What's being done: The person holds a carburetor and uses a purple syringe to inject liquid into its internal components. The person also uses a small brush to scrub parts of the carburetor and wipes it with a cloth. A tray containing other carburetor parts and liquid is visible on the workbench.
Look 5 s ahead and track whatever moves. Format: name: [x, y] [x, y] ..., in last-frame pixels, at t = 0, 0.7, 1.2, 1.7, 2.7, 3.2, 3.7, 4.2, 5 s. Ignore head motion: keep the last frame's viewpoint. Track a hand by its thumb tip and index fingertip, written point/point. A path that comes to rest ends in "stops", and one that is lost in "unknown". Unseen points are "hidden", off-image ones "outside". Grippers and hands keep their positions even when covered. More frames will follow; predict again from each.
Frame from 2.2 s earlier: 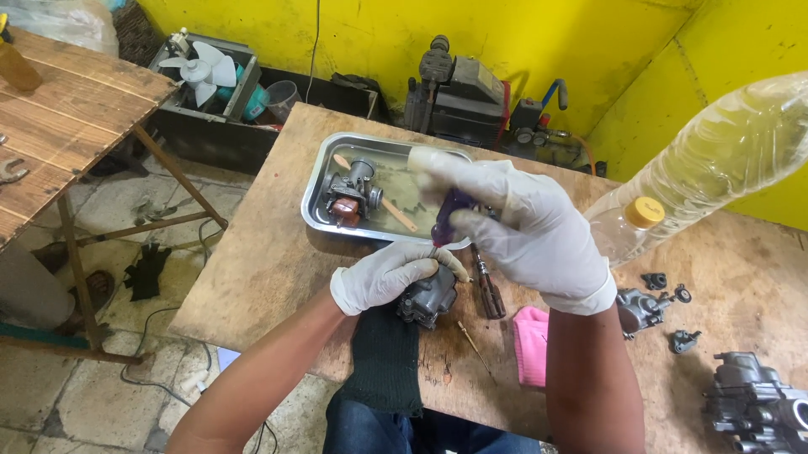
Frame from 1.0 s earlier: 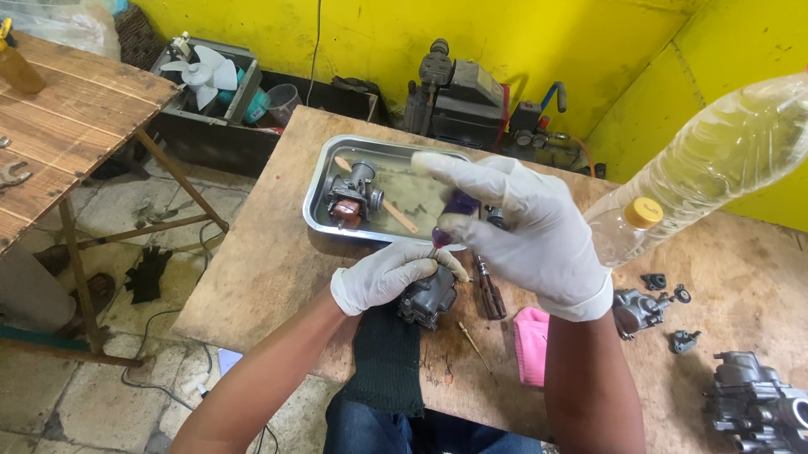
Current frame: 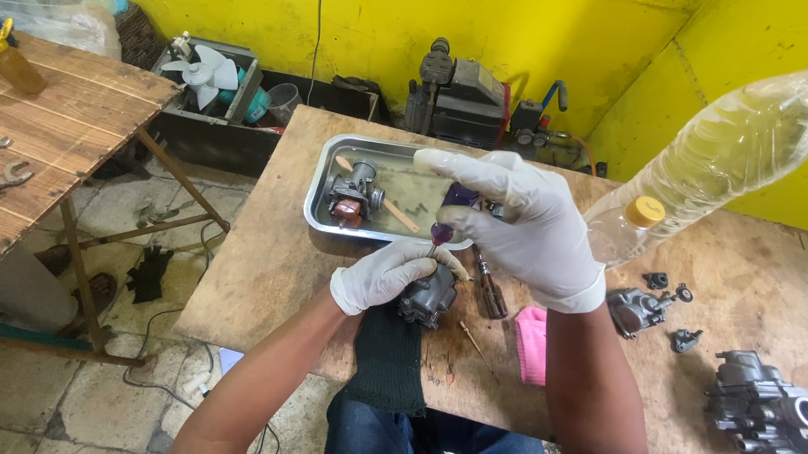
left hand: [437, 263]/[461, 279] [436, 264]/[461, 278] [436, 268]/[463, 278] [423, 261]/[462, 277] stops
right hand: [438, 208]/[429, 156] [443, 207]/[428, 152] [442, 212]/[432, 146] [435, 207]/[430, 157] [439, 208]/[424, 158] [433, 212]/[425, 165] [428, 225]/[425, 167] [423, 223]/[421, 173] [432, 212]/[422, 156]

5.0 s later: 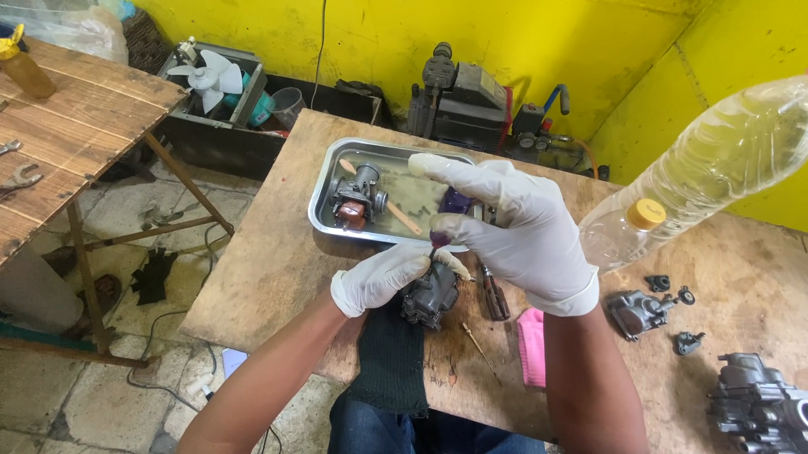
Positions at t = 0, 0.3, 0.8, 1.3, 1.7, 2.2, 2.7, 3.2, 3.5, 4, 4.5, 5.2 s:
left hand: [425, 264]/[464, 280] [427, 263]/[464, 278] [427, 265]/[467, 279] [426, 265]/[466, 277] [426, 266]/[463, 280] [426, 265]/[467, 278] [425, 265]/[467, 280] [425, 265]/[466, 277] [426, 266]/[467, 277] [427, 265]/[463, 278] [425, 267]/[462, 280] [438, 341]/[461, 228]
right hand: [436, 214]/[426, 159] [440, 206]/[434, 152] [428, 215]/[421, 175] [429, 214]/[424, 172] [438, 210]/[425, 162] [431, 212]/[428, 166] [423, 222]/[423, 173] [436, 207]/[423, 165] [425, 217]/[421, 168] [426, 221]/[421, 167] [434, 211]/[424, 161] [465, 201]/[459, 153]

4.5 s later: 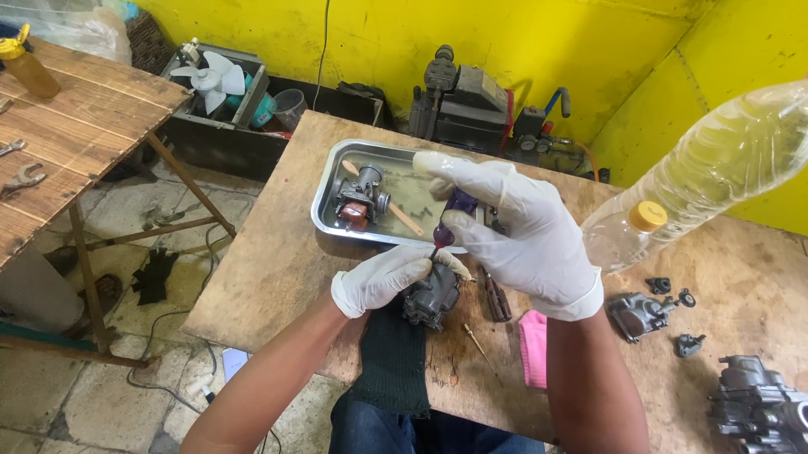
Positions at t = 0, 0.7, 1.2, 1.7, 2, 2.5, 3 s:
purple-handled screwdriver: [446, 230] [458, 225] [475, 222] [473, 218] [490, 217] [482, 261] [477, 293]
dark gray carburetor: [431, 295] [436, 291] [441, 292] [445, 291] stops
left hand: [429, 267]/[465, 280] [440, 341]/[464, 229] [453, 340]/[454, 215] [459, 339]/[454, 216] [463, 343]/[453, 218] [461, 349]/[444, 214] [453, 354]/[442, 212]
right hand: [438, 211]/[429, 161] [469, 201]/[463, 153] [508, 203]/[514, 148] [498, 196]/[505, 147] [524, 196]/[544, 136] [452, 311]/[453, 249] [459, 315]/[447, 261]

